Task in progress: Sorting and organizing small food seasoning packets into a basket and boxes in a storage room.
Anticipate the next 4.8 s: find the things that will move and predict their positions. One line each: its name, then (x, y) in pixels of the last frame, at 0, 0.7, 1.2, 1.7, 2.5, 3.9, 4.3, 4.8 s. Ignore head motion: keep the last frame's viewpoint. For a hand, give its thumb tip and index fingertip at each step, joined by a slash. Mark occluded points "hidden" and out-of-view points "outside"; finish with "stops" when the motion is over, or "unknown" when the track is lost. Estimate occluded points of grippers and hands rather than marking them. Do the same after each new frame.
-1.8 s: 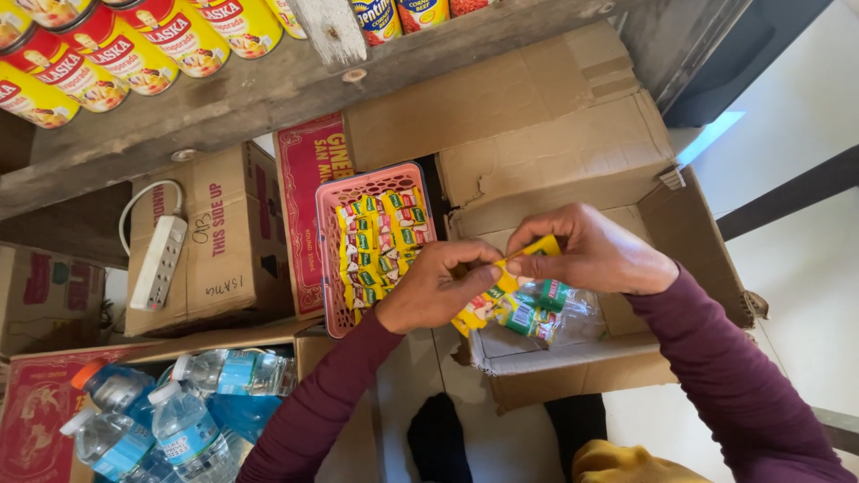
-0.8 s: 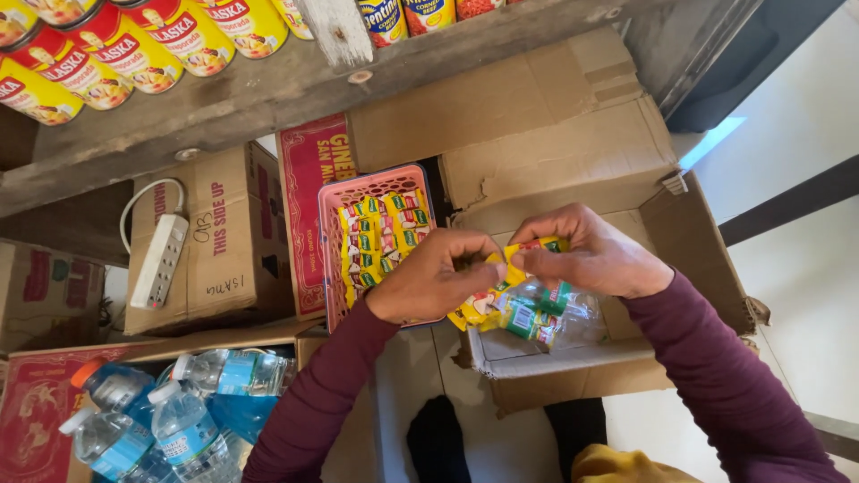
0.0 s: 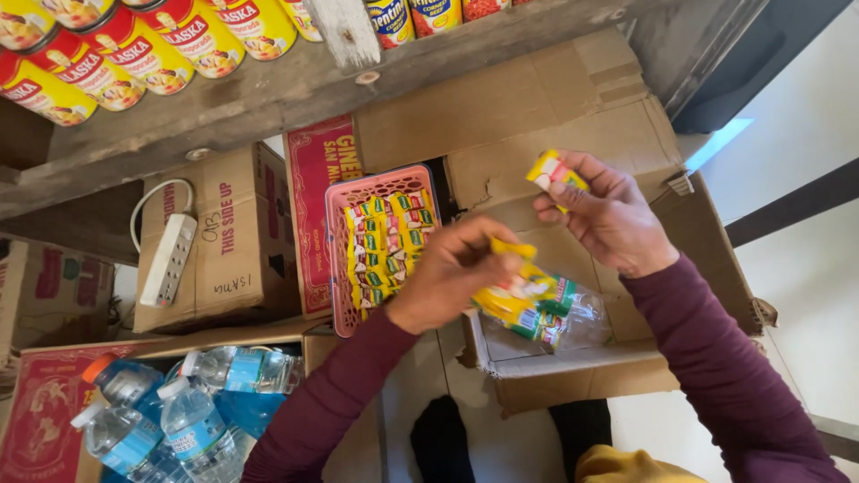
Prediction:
strip of yellow seasoning packets: (513, 286) (539, 328) (539, 328) (539, 328) (539, 328) (541, 239) (550, 242) (535, 250)
single yellow seasoning packet: (557, 178) (415, 184) (392, 218) (404, 224) (402, 229) hidden hidden hidden
left hand: (513, 260)/(517, 249) (403, 192)/(405, 181) (393, 235)/(391, 201) (388, 245)/(384, 241) (373, 239)/(381, 229) (516, 284)/(514, 210) (503, 261)/(510, 231) (507, 264)/(523, 227)
right hand: (562, 183)/(548, 161) (438, 185)/(455, 194) (395, 210)/(399, 210) (434, 225)/(430, 216) (424, 240)/(417, 229) (551, 263)/(538, 247) (570, 242)/(561, 229) (550, 269)/(535, 274)

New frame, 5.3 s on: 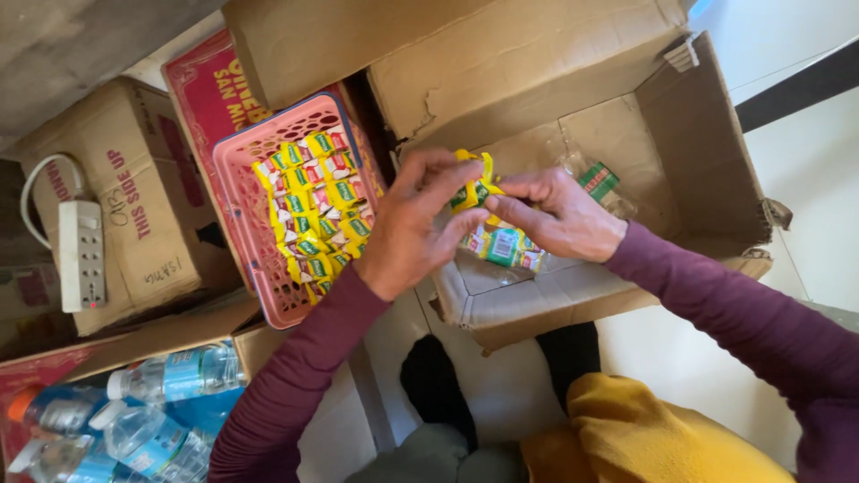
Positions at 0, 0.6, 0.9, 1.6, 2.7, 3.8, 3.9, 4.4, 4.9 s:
strip of yellow seasoning packets: (475, 190) (477, 241) (461, 254) (467, 216) (455, 239) (451, 235) (414, 248) stops
single yellow seasoning packet: hidden hidden hidden hidden (444, 259) (350, 205) (276, 189) (300, 194) (320, 179)
single yellow seasoning packet: hidden hidden hidden hidden (489, 252) (501, 176) (523, 158) (448, 237) (432, 226)
left hand: (479, 217)/(477, 166) (456, 241)/(459, 216) (425, 227)/(438, 222) (455, 221)/(446, 163) (449, 250)/(446, 248) (361, 206)/(363, 201) (277, 181)/(277, 182) (298, 200)/(301, 189) (312, 209)/(317, 199)
right hand: (492, 207)/(481, 212) (481, 259)/(482, 261) (493, 262)/(514, 266) (490, 227)/(496, 226) (470, 275)/(467, 268) (492, 183)/(489, 183) (515, 155)/(515, 161) (446, 246)/(451, 246) (428, 238)/(426, 235)

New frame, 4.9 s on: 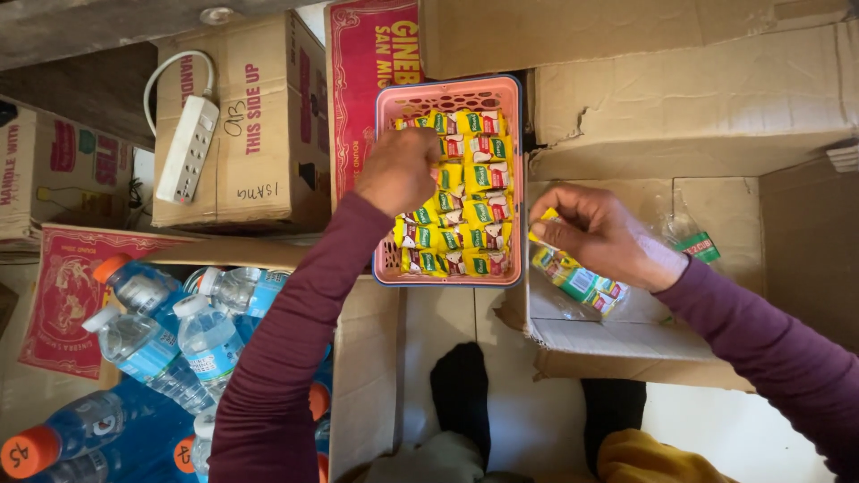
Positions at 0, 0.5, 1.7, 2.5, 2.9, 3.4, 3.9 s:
single yellow seasoning packet: (545, 224) (494, 180) (431, 150) (437, 142) (433, 151) (441, 145) (444, 146)
left hand: (421, 173)/(431, 165) (461, 184)/(481, 162) (406, 159)/(416, 142) (451, 155)/(437, 139) (422, 152)/(433, 144) (424, 160)/(426, 155) (432, 165)/(425, 161)
right hand: (538, 234)/(535, 231) (509, 194)/(514, 205) (517, 172)/(509, 179) (525, 177)/(518, 177) (528, 181)/(524, 183) stops

